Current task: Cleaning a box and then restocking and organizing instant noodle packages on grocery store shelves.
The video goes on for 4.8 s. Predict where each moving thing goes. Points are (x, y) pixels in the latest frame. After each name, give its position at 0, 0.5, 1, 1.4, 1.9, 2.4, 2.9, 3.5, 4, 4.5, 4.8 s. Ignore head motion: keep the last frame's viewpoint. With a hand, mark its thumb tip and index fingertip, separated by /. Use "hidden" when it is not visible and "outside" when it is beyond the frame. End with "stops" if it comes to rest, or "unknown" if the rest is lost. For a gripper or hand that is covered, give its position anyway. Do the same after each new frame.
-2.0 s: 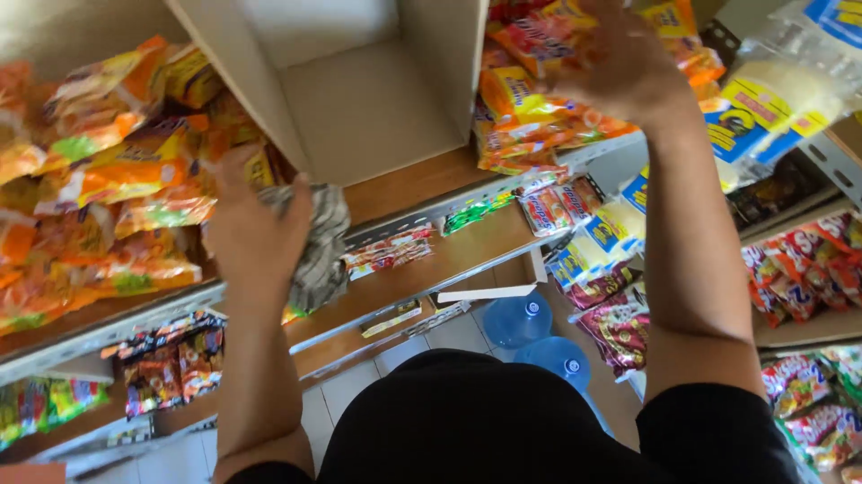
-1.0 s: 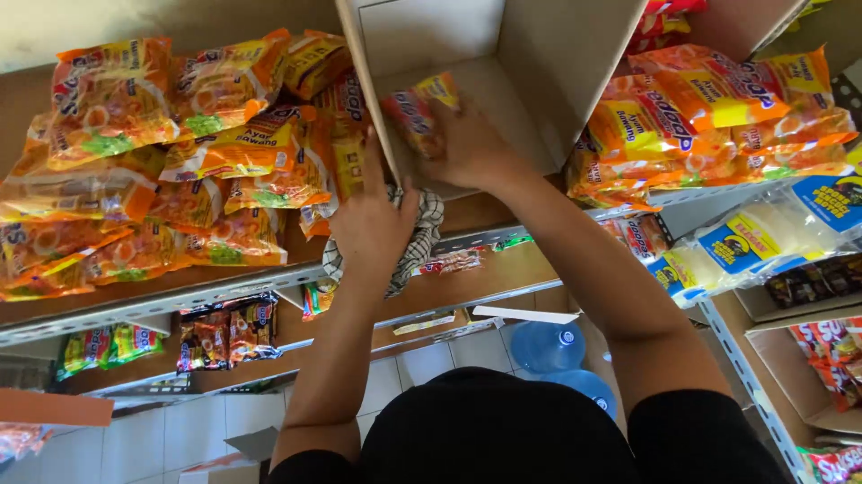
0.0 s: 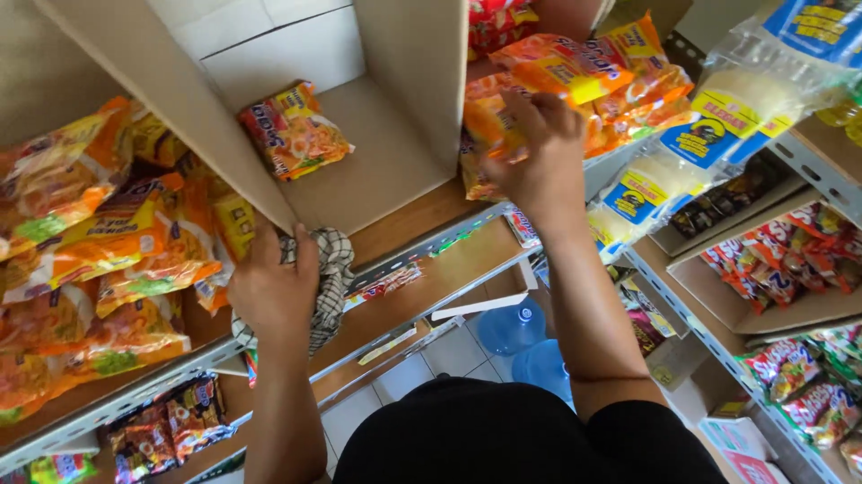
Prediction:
checkered cloth: (323, 285) (321, 286) (319, 283) (319, 282) (320, 292) (319, 284) (313, 276) (307, 283) (310, 283) (310, 281) (302, 281)
orange noodle packet: (496, 118) (483, 166) (327, 101) (352, 89) (346, 105) (346, 105) (346, 105) (346, 105) (346, 105) hidden hidden
orange noodle packet: (563, 67) (563, 67) (563, 67) (563, 67) (541, 69) (538, 110) (244, 118) stops
orange noodle packet: hidden hidden (481, 140) (481, 140) (481, 140) (481, 140) (481, 140) (481, 140) (473, 136) (321, 109) (297, 73)
left hand: (297, 228)/(262, 208) (286, 232)/(246, 208) (286, 231)/(246, 204) (302, 235)/(276, 226) (295, 229)/(267, 210) (283, 230)/(256, 224) (274, 228)/(236, 200) (283, 229)/(254, 213) (276, 228)/(253, 223) (273, 233)/(239, 211) (267, 234)/(224, 206)
right hand: (481, 161)/(514, 94) (483, 188)/(514, 131) (328, 148)/(325, 84) (360, 152)/(346, 113) (527, 121)/(575, 35) (532, 145)/(546, 79) (263, 168)/(256, 106) (409, 181)/(414, 131) (471, 167)/(494, 115) (335, 165)/(332, 108) (294, 107)/(302, 67)

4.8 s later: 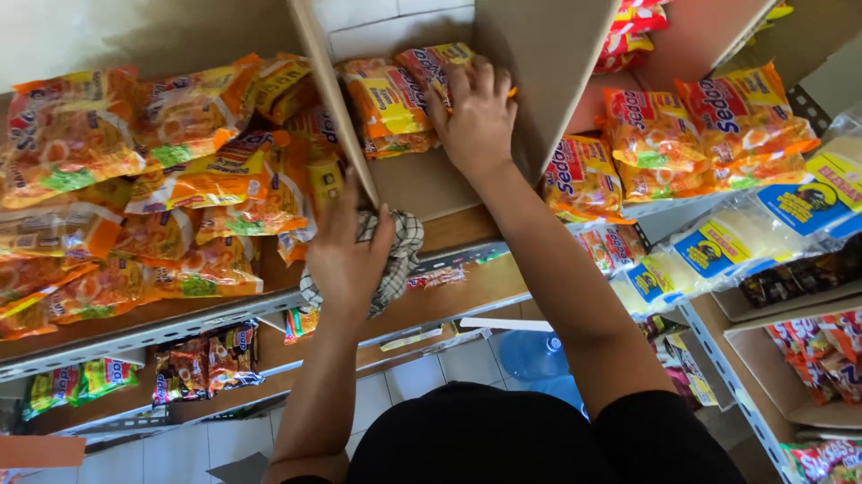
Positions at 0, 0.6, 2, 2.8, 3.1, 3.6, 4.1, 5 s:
checkered cloth: (395, 262) (463, 324) (422, 315) stops
orange noodle packet: (442, 70) (471, 91) (471, 91) hidden hidden hidden hidden hidden
orange noodle packet: (582, 175) (584, 170) (578, 223) (454, 62) (466, 74) stops
orange noodle packet: (741, 114) (741, 114) (741, 114) (730, 103) (799, 88) (491, 143) (371, 91) (387, 83)
orange noodle packet: (652, 128) (652, 128) (652, 128) (652, 128) (652, 128) (652, 128) (652, 128) (676, 149)
orange noodle packet: hidden hidden hidden hidden (760, 166) (760, 166) (760, 166) (779, 152)
left hand: (385, 211)/(357, 177) (481, 308)/(452, 293) (535, 307)/(520, 234) (439, 60)/(405, 16) (450, 52)/(434, 15) (380, 91)/(372, 63) (380, 159)/(352, 108) (668, 163)/(644, 90)
right hand: (430, 100)/(449, 65) (526, 179)/(560, 144) (570, 266)/(621, 210) (695, 141)/(747, 94) (754, 126)/(812, 90) (507, 166)/(491, 94) (360, 106)/(386, 85) (766, 191)/(814, 166)

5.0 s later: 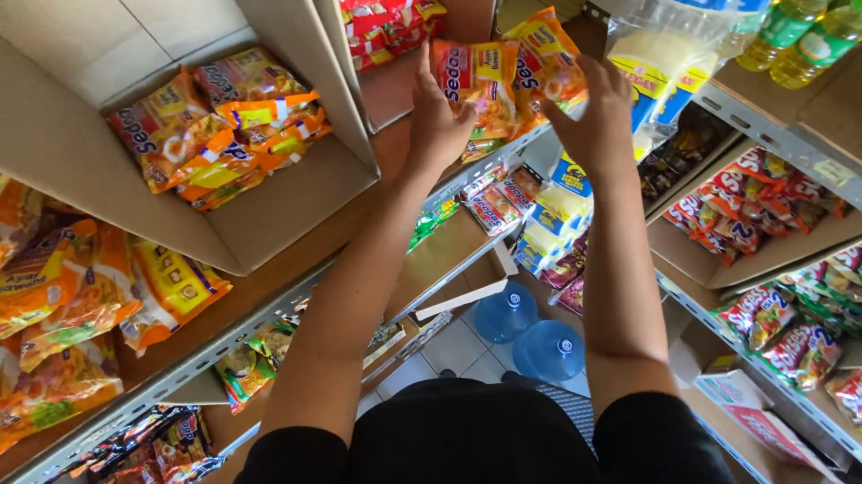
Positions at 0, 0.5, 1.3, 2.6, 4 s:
orange noodle packet: (477, 86) (425, 113) (142, 96) (124, 93) (69, 129)
orange noodle packet: (545, 60) (519, 50) (330, 171) (221, 62) hidden
left hand: (476, 101)/(421, 43) (395, 181)/(403, 156) (143, 123)/(89, 92) (235, 119)/(133, 90) (111, 225)/(8, 224)
right hand: (556, 97)/(579, 62) (518, 80)/(534, 55) (390, 231)/(372, 137) (285, 136)/(281, 96) unknown

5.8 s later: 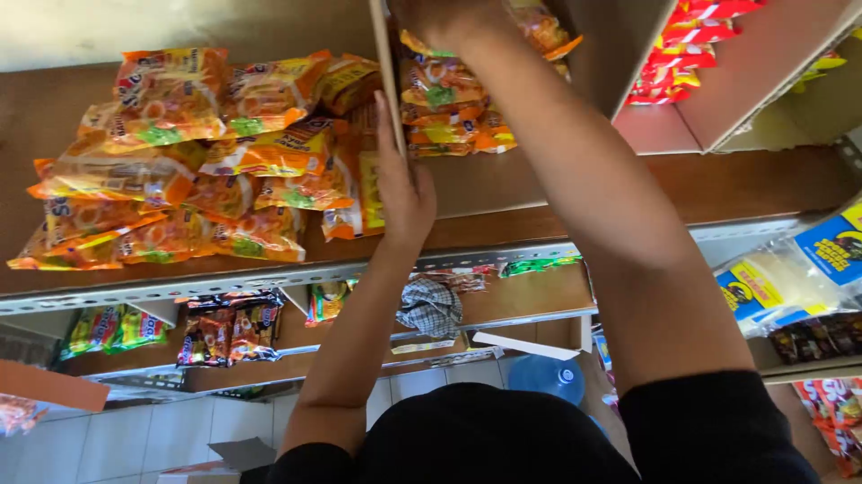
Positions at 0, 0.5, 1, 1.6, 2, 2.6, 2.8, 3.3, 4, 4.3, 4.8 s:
orange noodle packet: (272, 94) (272, 94) (272, 94) (269, 83) (239, 101) (536, 113) outside outside stops
orange noodle packet: (167, 97) (167, 97) (167, 97) (167, 97) (167, 97) (167, 97) (167, 97) (212, 73) (269, 131) (454, 296) outside
left hand: (407, 165)/(370, 103) (411, 169)/(383, 108) (390, 168)/(354, 107) (277, 125)/(270, 85) (183, 126)/(189, 102) (389, 135)/(311, 71) (400, 96)/(340, 30) (248, 75)/(144, 13) (253, 209)/(85, 85) (398, 329)/(390, 162) (401, 118)/(344, 47)
right hand: outside/(405, 6) (421, 117)/(438, 33) (423, 137)/(418, 61) (452, 179)/(466, 142) (455, 176)/(466, 141) (522, 173)/(515, 143) (531, 23)/outside (488, 54)/outside (430, 152)/(432, 52) (472, 283)/(441, 251) outside

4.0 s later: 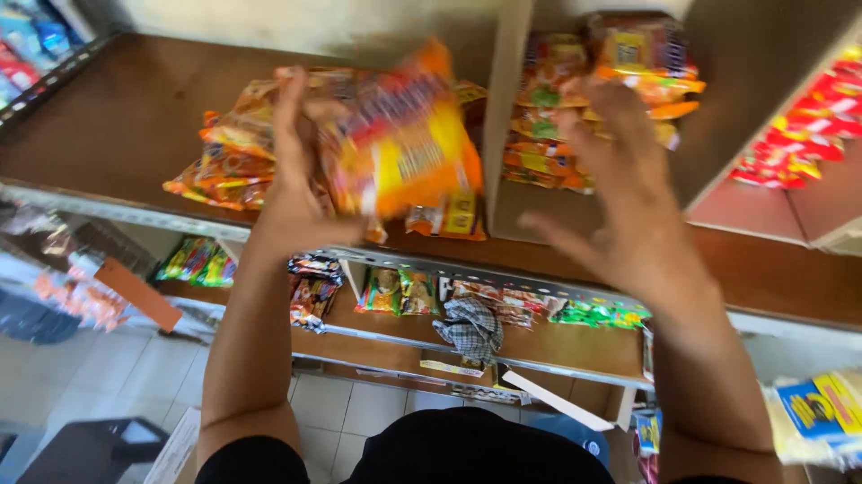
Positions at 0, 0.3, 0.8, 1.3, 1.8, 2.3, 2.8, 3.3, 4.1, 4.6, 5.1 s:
orange noodle packet: (397, 141) (524, 330) (599, 35) (545, 52) (562, 51) stops
orange noodle packet: (395, 154) (395, 154) (395, 154) (395, 154) (393, 153) (492, 288) (670, 53) (672, 53) (670, 45) stops
orange noodle packet: hidden (316, 104) (316, 104) (316, 104) (316, 104) (316, 104) (316, 104) (316, 104) (283, 96) (318, 73) (570, 243)
left hand: (369, 202)/(292, 78) (465, 343)/(507, 193) (511, 156)/(483, 86) (493, 164)/(478, 94) (406, 181)/(412, 151) (453, 278)/(466, 251) (522, 184)/(493, 125) (507, 184)/(493, 139) (347, 140)/(321, 76) (287, 107)/(273, 81) (486, 231)/(497, 188)
right hand: (540, 193)/(574, 111) (546, 321)/(532, 283) (602, 60)/(646, 40) (526, 92)/(554, 28) (552, 184)/(597, 124) (497, 304)/(523, 219) (699, 99)/(707, 36) (617, 109)/(652, 37) (609, 226)/(655, 166) (604, 245)/(640, 189) (589, 284)/(595, 243)

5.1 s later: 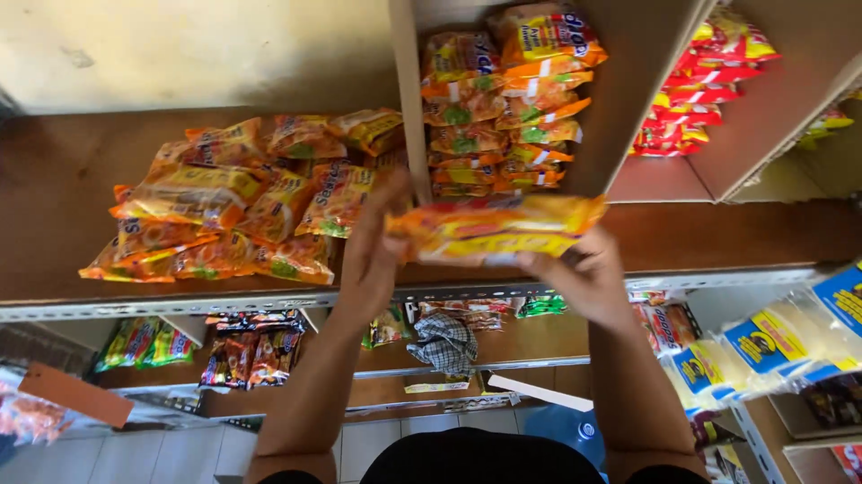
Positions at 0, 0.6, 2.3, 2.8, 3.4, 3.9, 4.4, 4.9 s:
orange noodle packet: (496, 231) (456, 36) (461, 51) (461, 51) hidden hidden hidden hidden
orange noodle packet: (337, 202) (337, 202) (475, 272) (499, 176) (528, 62) hidden hidden hidden
orange and yellow noodle packet: (377, 225) (377, 225) (377, 225) (377, 225) (377, 225) (385, 222) (378, 237) (362, 210)
left hand: (418, 236)/(420, 193) (438, 200)/(415, 158) (413, 275)/(417, 241) (446, 204)/(413, 163) (441, 212)/(412, 166) (415, 267)/(413, 225) (371, 277)/(382, 255) (377, 258)/(385, 228)
right hand: (521, 264)/(517, 226) (475, 56)/(464, 8) (500, 308)/(501, 258) unknown

